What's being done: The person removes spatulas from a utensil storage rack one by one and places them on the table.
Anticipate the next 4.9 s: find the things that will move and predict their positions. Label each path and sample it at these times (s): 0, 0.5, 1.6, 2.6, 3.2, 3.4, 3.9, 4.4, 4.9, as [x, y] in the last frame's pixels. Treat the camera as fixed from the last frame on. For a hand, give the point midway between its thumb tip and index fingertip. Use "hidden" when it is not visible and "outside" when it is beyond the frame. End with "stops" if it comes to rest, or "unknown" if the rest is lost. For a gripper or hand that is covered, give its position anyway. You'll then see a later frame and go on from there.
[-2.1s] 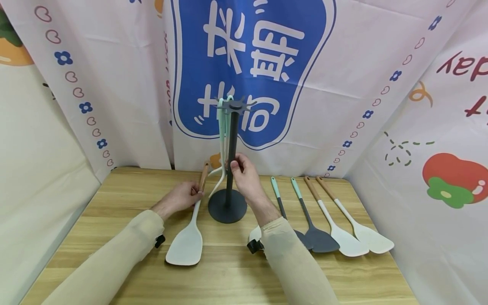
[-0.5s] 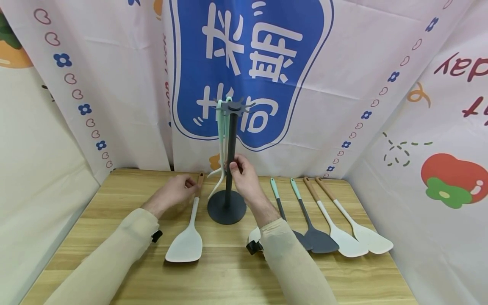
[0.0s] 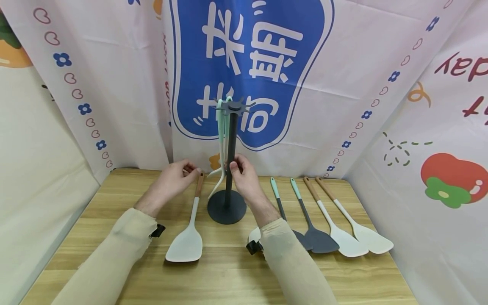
cream spatula with mint handle: [222, 153] [222, 153] [222, 153] [219, 152] [213, 152] [210, 152] [201, 154] [190, 161] [179, 171]
left hand: [193, 170] [193, 159] [211, 137] [214, 131] [209, 129] [207, 128] [196, 127] [187, 133] [177, 143]

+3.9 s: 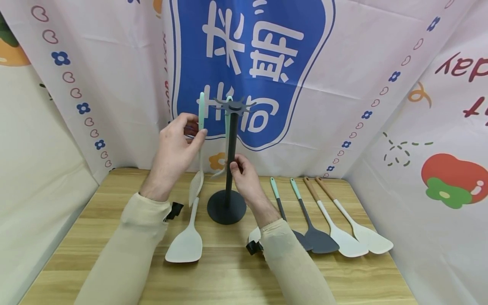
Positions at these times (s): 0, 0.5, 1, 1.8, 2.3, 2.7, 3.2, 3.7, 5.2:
cream spatula with mint handle: [201, 154] [190, 161] [179, 171] [167, 187] [162, 199] [161, 206] [161, 212] [163, 213] [165, 215]
left hand: [196, 127] [187, 133] [177, 143] [166, 157] [164, 167] [163, 174] [163, 181] [166, 183] [171, 184]

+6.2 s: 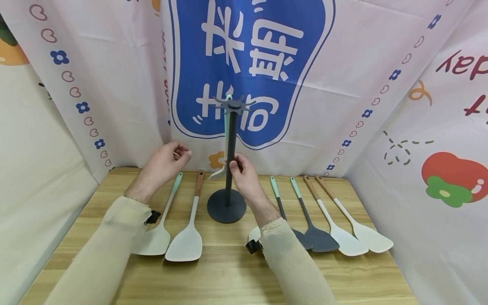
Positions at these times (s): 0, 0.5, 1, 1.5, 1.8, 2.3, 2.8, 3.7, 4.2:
cream spatula with mint handle: [226, 142] [226, 142] [226, 142] [226, 142] [226, 142] [225, 140] [222, 137] [213, 141] [201, 143]
left hand: [184, 153] [186, 139] [201, 129] [216, 126] [221, 125] [222, 123] [217, 120] [208, 118] [194, 119]

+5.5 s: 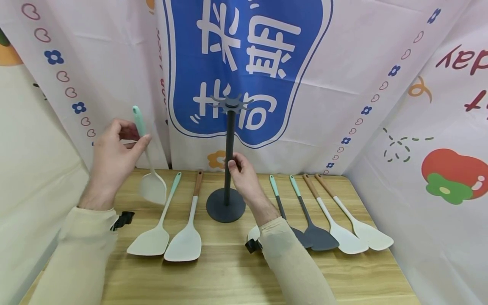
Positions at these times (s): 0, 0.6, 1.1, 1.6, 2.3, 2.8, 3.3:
cream spatula with mint handle: [147, 157] [131, 173] [125, 189] [123, 204] [126, 214] [128, 216] [129, 217]
left hand: [137, 132] [123, 145] [122, 157] [125, 169] [132, 181] [135, 184] [138, 190]

